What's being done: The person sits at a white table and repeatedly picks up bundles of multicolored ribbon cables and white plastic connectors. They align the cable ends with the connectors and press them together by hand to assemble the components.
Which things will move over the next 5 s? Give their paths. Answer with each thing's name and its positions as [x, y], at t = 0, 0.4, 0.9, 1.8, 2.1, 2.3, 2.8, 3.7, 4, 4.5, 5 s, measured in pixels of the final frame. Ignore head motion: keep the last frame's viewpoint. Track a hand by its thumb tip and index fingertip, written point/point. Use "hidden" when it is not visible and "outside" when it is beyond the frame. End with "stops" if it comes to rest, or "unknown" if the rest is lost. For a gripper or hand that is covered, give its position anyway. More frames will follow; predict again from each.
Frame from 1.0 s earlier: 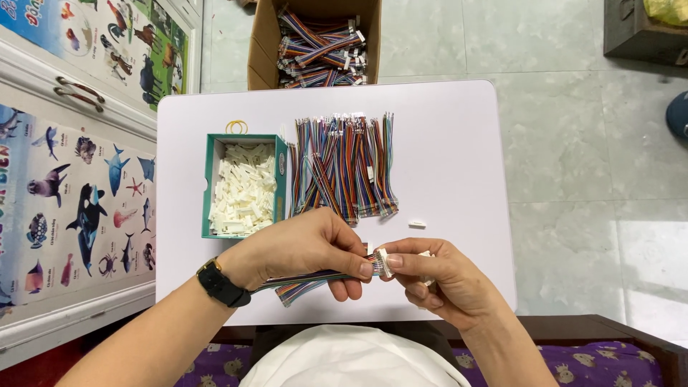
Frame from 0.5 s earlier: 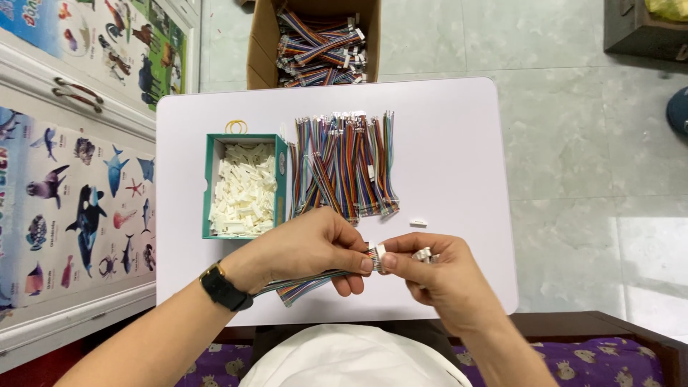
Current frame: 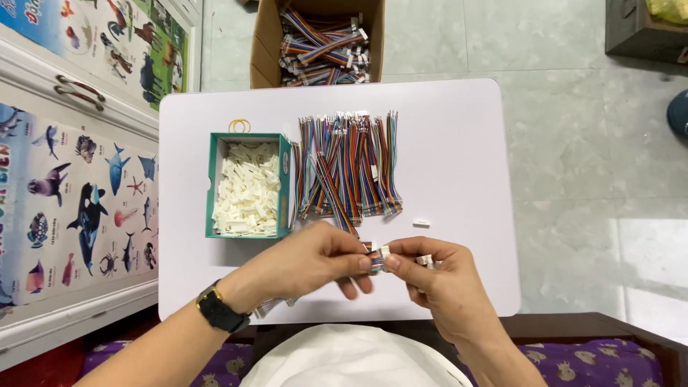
multicolored ribbon cable: [314, 279] [315, 273] [313, 268] [335, 261] [335, 268] stops
multicolored ribbon cable: [333, 195] [333, 195] [333, 195] [333, 195] [339, 186] [365, 174] [434, 190] [356, 246] [348, 314] [326, 328] [317, 286]
white plastic connector: [385, 257] [380, 252] [368, 262] [367, 250] [382, 246] stops
handful of white connectors: [425, 261] [421, 256] [403, 277] [392, 255] [401, 236] [379, 242] [415, 266] [396, 289] [402, 280] [414, 262] [394, 282]
left hand: [369, 265]/[367, 284] [376, 262]/[371, 279] [360, 268]/[352, 287] [348, 240]/[339, 247] [351, 219]/[344, 224] [372, 209]/[365, 219] [388, 234]/[387, 229] [356, 176]/[374, 174] [399, 262]/[400, 264] [379, 265]/[386, 271] [362, 248]/[376, 251]
right hand: [392, 265]/[387, 255] [390, 259]/[385, 250] [376, 265]/[364, 260] [371, 255]/[370, 253] [384, 230]/[386, 224] [358, 237]/[361, 232] [391, 246]/[393, 255] [369, 300]/[368, 305] [414, 236]/[401, 234] [381, 251]/[371, 245] [382, 221]/[364, 230]

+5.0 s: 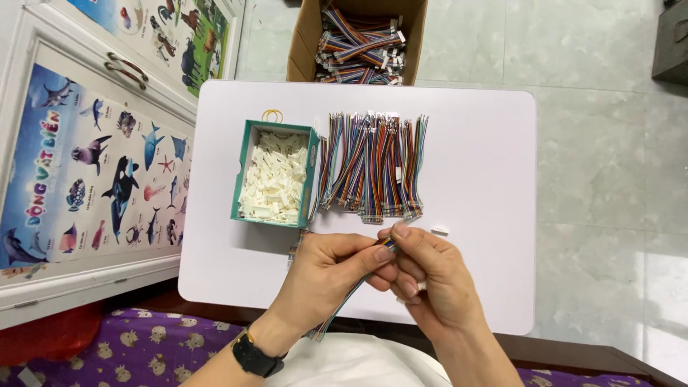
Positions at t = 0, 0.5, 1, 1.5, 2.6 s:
multicolored ribbon cable: [350, 288] [311, 282] [301, 302] [304, 303] [296, 293]
handful of white connectors: [411, 290] [423, 282] [408, 308] [393, 334] [426, 326]
white plastic connector: hidden [407, 259] [371, 288] [374, 286] [382, 293]
left hand: [384, 253]/[397, 258] [362, 253]/[373, 255] [354, 293]/[360, 304] [359, 304]/[365, 312] [356, 309]/[353, 318]
right hand: [405, 229]/[386, 236] [419, 245]/[381, 228] [373, 272]/[365, 270] [384, 295]/[368, 271] [395, 301]/[383, 285]

